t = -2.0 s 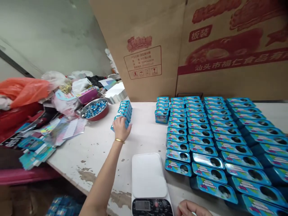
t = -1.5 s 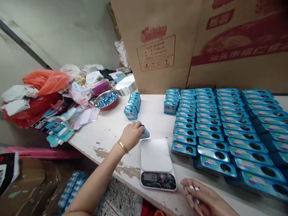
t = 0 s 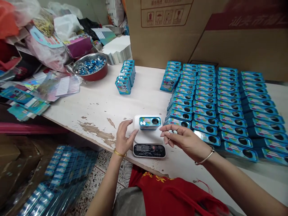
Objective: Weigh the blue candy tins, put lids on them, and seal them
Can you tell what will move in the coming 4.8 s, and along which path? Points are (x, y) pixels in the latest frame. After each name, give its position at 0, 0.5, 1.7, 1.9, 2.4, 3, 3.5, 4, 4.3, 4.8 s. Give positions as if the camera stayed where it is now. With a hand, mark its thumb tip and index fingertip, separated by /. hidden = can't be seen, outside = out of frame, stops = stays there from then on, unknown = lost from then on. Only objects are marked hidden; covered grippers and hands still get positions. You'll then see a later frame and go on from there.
blue candy tin: (150, 123) (150, 123) (152, 121) (150, 97) (166, 85) stops
blue candy tin: (123, 87) (123, 87) (123, 87) (123, 87) (123, 87) (134, 103) (150, 122) stops
handful of white candies: (171, 132) (160, 119) (187, 154) (185, 152) (185, 152) (186, 153) (195, 161) (187, 158) hidden hidden
left hand: (136, 130)/(133, 122) (134, 128)/(133, 123) (154, 128)/(152, 112) (151, 102)/(149, 95) (153, 82)/(152, 74) (135, 105)/(133, 104) (152, 121)/(147, 112) (127, 133)/(125, 131) (129, 130)/(127, 126) (136, 127)/(136, 120)
right hand: (163, 131)/(160, 132) (156, 120)/(150, 116) (178, 151)/(171, 152) (178, 148)/(169, 149) unknown

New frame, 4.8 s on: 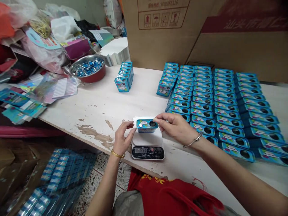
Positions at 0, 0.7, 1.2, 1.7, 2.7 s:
blue candy tin: (147, 125) (148, 123) (162, 89) stops
blue candy tin: (122, 85) (122, 85) (122, 85) (121, 84) (148, 124)
left hand: (135, 129)/(135, 122) (153, 127)/(152, 115) (161, 90)/(161, 83) (123, 87)/(123, 87) (124, 130)/(121, 126)
right hand: (153, 120)/(153, 126) (170, 142)/(166, 150) (172, 149)/(168, 159) unknown

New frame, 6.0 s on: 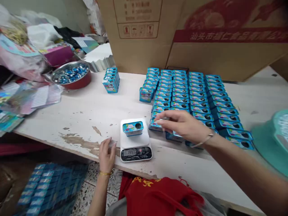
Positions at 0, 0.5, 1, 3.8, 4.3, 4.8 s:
right hand: (157, 123)/(155, 124) (138, 127)/(135, 128) (137, 127)/(135, 128) unknown

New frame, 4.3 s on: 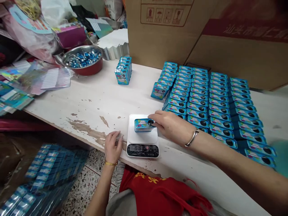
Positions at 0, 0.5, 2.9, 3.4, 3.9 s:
left hand: (122, 137)/(121, 132) (122, 137)/(122, 132) (125, 121)/(124, 112) (126, 124)/(127, 118) (146, 132)/(145, 116)
right hand: (153, 122)/(149, 124) (150, 116)/(143, 111) unknown

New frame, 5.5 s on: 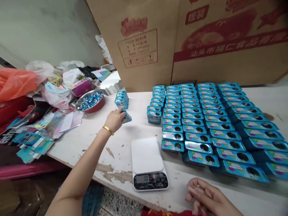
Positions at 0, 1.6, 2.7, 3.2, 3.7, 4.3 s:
blue candy tin: (126, 117) (147, 152) stops
handful of white candies: hidden hidden hidden hidden (220, 143) (154, 150)
left hand: (126, 119)/(126, 119) (133, 167)/(128, 155) (117, 162)/(116, 156) (126, 165)/(124, 160) stops
right hand: (189, 186)/(189, 192) (153, 150)/(149, 145) unknown

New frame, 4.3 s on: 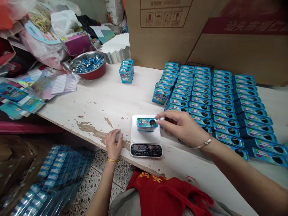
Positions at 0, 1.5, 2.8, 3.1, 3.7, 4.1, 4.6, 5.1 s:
blue candy tin: (126, 76) (129, 81) (148, 127) (148, 127) (148, 126) (149, 124) (159, 103) (156, 103)
handful of white candies: (162, 119) (181, 159) (175, 137) (161, 122) (163, 135) hidden hidden hidden
left hand: (122, 134)/(121, 131) (129, 84)/(128, 84) (122, 136)/(121, 132) (122, 136)/(121, 132) (141, 129)/(145, 125) (152, 127)/(151, 116) (160, 106)/(160, 97) (126, 71)/(126, 69)
right hand: (157, 122)/(156, 123) (179, 156)/(175, 162) (166, 140)/(165, 140) (153, 127)/(154, 128) (158, 135)/(160, 142) (166, 152)/(167, 160) (168, 149)/(163, 153) (149, 131)/(142, 129)

